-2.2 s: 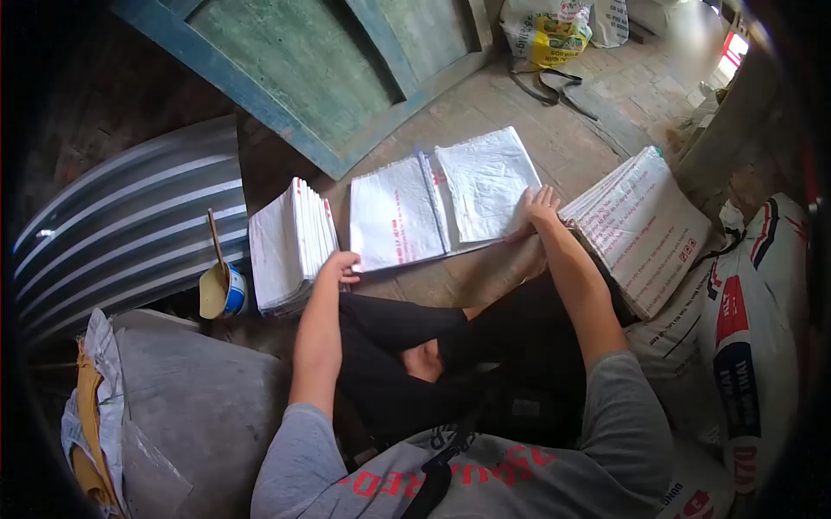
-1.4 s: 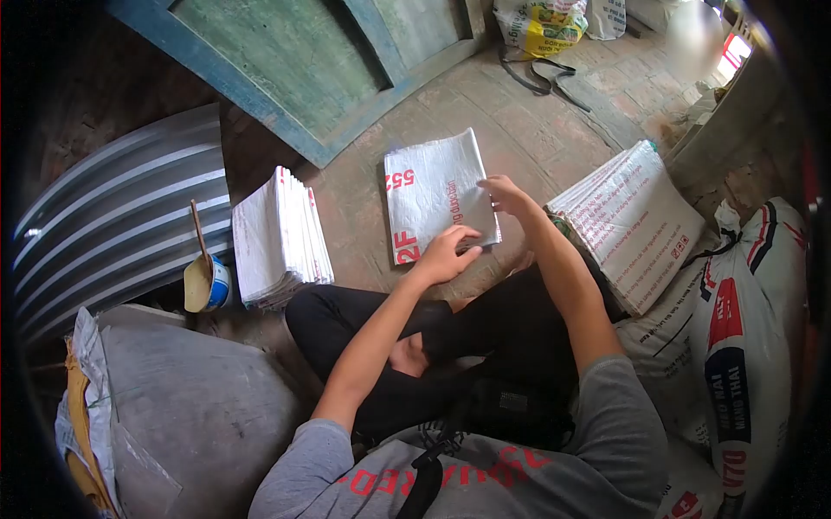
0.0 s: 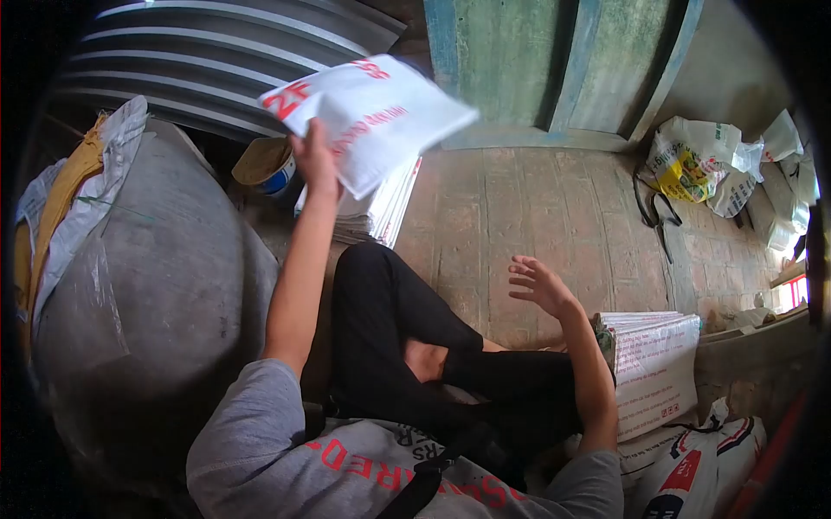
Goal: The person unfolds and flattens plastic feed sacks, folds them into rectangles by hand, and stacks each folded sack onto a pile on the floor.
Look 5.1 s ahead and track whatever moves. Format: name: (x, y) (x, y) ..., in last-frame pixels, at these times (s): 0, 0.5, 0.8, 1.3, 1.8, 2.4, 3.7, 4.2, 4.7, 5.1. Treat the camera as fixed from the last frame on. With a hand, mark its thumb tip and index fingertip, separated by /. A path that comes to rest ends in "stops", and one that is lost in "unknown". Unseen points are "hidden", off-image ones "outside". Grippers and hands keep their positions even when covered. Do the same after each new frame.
white feed sack with red 552F print: (367, 119) (355, 165) (355, 161) (353, 168) stops
white feed sack with red band and text: (652, 376) (652, 376) (652, 376) (652, 376) (652, 376) (652, 376) (677, 363) (576, 277) (528, 248) (522, 245)
left hand: (316, 121)/(315, 118) (321, 195)/(325, 188) (326, 190)/(322, 192) (421, 166)/(413, 158) (490, 248)/(499, 246) (484, 251)/(493, 250) (489, 256)/(497, 253) (500, 255)/(490, 228) (423, 182)/(434, 181) (389, 145)/(398, 146)
right hand: (531, 261)/(515, 261) (533, 258)/(519, 256) (529, 257)/(516, 255) (618, 285)/(614, 281) (628, 399)/(633, 388) (663, 414)/(657, 408) (701, 398)/(700, 393) (499, 300)/(499, 296) (565, 320)/(580, 298) (688, 289)/(688, 292)

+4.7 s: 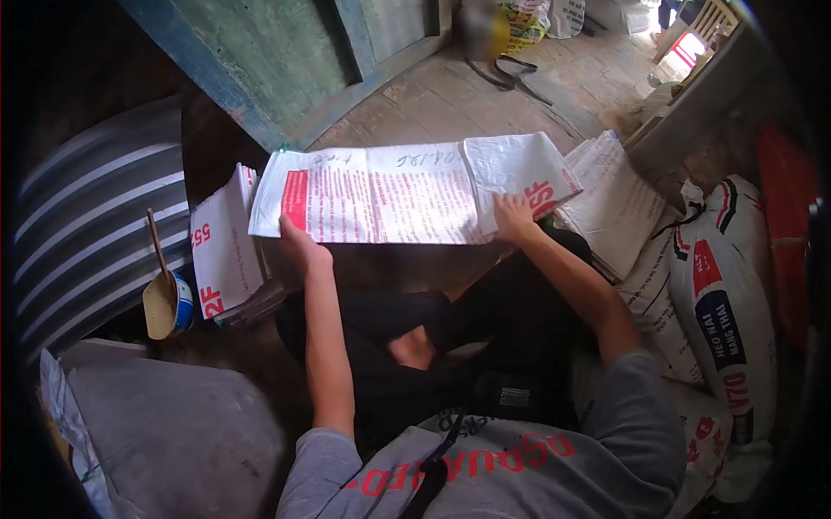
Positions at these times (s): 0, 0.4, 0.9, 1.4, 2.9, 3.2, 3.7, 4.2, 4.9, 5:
white feed sack with red band and text: (413, 192) (405, 195) (401, 178) (410, 187) (414, 190) (411, 180) (404, 190) (420, 190) (405, 196) (396, 193)
left hand: (282, 215)/(291, 205) (230, 211)/(239, 204) (247, 225)/(245, 224) (268, 213)/(267, 215) (355, 258)/(341, 270) (329, 240)/(325, 244) (347, 172)/(331, 171) (452, 249)/(445, 242) (387, 231)/(401, 225) (370, 223)/(374, 218)
right hand: (494, 223)/(492, 195) (582, 118)/(584, 119) (584, 125)/(580, 125) (538, 115)/(531, 116) (492, 197)/(498, 167) (501, 174)/(503, 161) (467, 191)/(464, 181) (458, 189)/(459, 180) (443, 190)/(434, 185) (441, 202)/(426, 190)

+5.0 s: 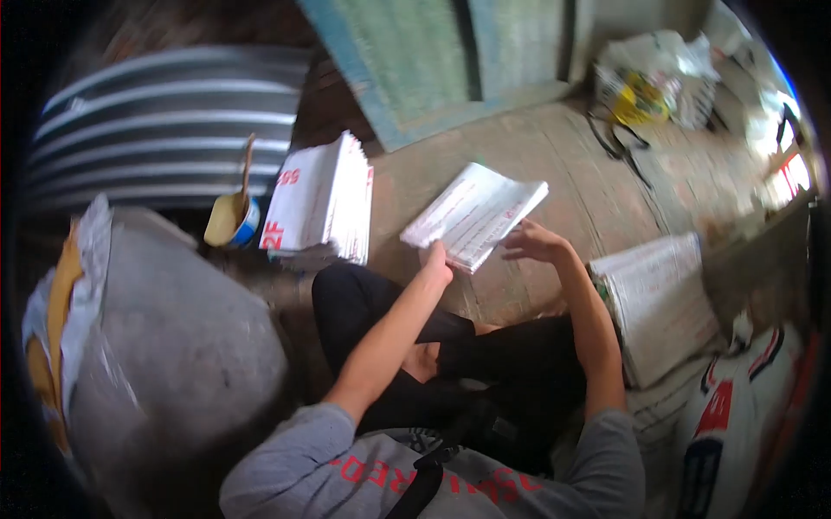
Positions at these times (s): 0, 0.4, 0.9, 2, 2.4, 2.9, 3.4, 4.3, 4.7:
white feed sack with red band and text: (474, 217) (314, 163) (304, 194) stops
white feed sack with green string: (662, 308) (662, 308) (662, 308) (662, 308) (662, 308) (662, 308) (676, 305) (502, 222) (510, 230)
left hand: (439, 233)/(445, 231) (280, 175)/(278, 173) (295, 227)/(300, 223) (413, 189)/(413, 174) (451, 240)/(453, 217) (444, 243)/(447, 218) (443, 243)/(446, 219) (433, 247)/(421, 217) (450, 261)/(460, 243)
right hand: (506, 240)/(498, 224) (502, 234)/(498, 223) (509, 220)/(503, 212) (628, 261)/(615, 256) (643, 294)/(621, 285) (658, 305)/(640, 300) (671, 334)/(664, 322) (484, 276)/(486, 238) (515, 297)/(535, 253)

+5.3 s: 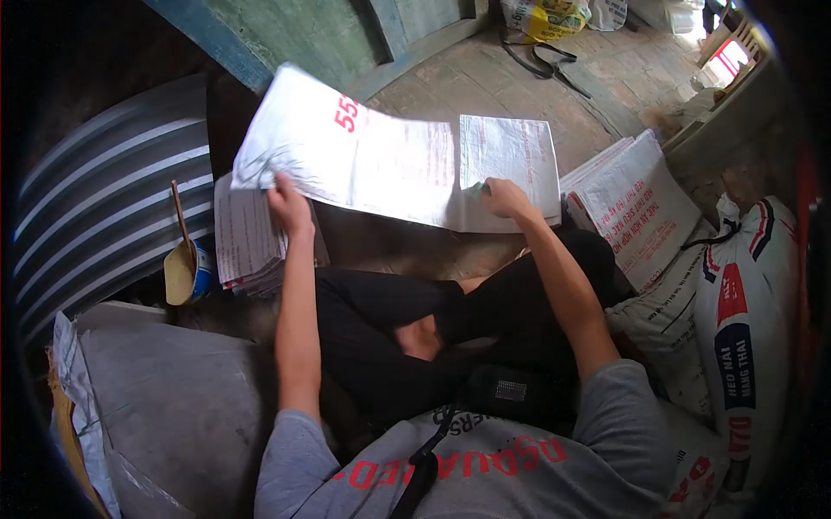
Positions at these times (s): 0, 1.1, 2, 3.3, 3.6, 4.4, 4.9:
white feed sack with green string: (409, 166) (425, 178) (438, 176) (415, 174) (443, 162) (471, 156) (460, 165)
left hand: (282, 172)/(286, 175) (347, 193)/(345, 176) (408, 230)/(401, 225) (321, 194)/(316, 190) (391, 157)/(380, 151) (485, 160)/(465, 144) (444, 226)/(442, 202)
right hand: (483, 193)/(490, 189) (575, 133)/(572, 135) (567, 129)/(560, 128) (452, 240)/(441, 210) (440, 226)/(438, 202) (513, 132)/(469, 143) (498, 171)/(500, 164)

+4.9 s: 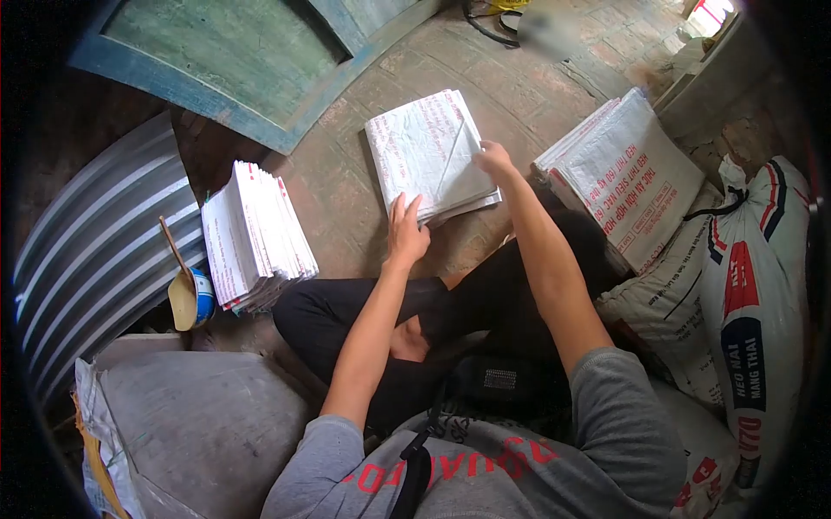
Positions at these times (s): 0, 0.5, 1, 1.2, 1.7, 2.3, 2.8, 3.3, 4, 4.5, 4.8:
white feed sack with green string: (430, 156) (430, 164) (398, 165) (385, 185) (191, 208) (232, 233) stops
white feed sack with blue seam: (627, 180) (627, 180) (627, 180) (627, 180) (627, 180) (627, 180) (627, 180) (627, 180) (676, 139) (498, 152) (500, 160)
left hand: (421, 222)/(416, 198) (395, 213)/(374, 213) (367, 206)/(359, 207) (347, 217)/(323, 227) (174, 279)/(162, 283) (229, 284)/(227, 295) (380, 229)/(383, 219) (375, 253)/(378, 238) (384, 245)/(387, 229) (380, 215)/(362, 190) (402, 226)/(399, 202)
right hand: (474, 155)/(476, 146) (478, 160)/(477, 158) (428, 149)/(428, 160) (427, 161)/(426, 163) (403, 161)/(387, 156) (448, 128)/(438, 129) (640, 198)/(634, 195) (648, 230)/(641, 214) (624, 151)/(624, 156) (399, 232)/(378, 211) (463, 230)/(455, 193)

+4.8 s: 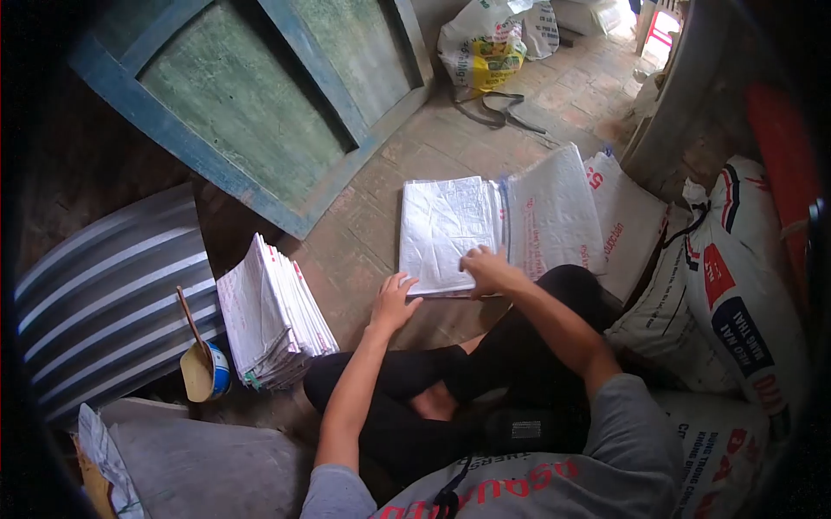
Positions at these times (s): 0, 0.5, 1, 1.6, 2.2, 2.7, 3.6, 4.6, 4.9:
white feed sack with blue seam: (500, 234) (473, 252) (375, 278) (419, 255) (368, 258) (369, 270) (421, 250) (409, 254) (399, 260)
left hand: (420, 300)/(416, 279) (403, 292)/(400, 289) (323, 285)/(332, 279) (281, 281)/(283, 282) (242, 308)/(239, 303) (263, 293)/(264, 289) (351, 330)/(344, 328) (412, 308)/(411, 324) (403, 299)/(408, 302)
right hand: (475, 299)/(464, 267) (520, 283)/(517, 263) (556, 175)/(557, 165) (602, 162)/(594, 151) (531, 168)/(533, 172) (476, 267)/(461, 244) (495, 233)/(498, 217) (443, 261)/(444, 248) (440, 261)/(444, 257)

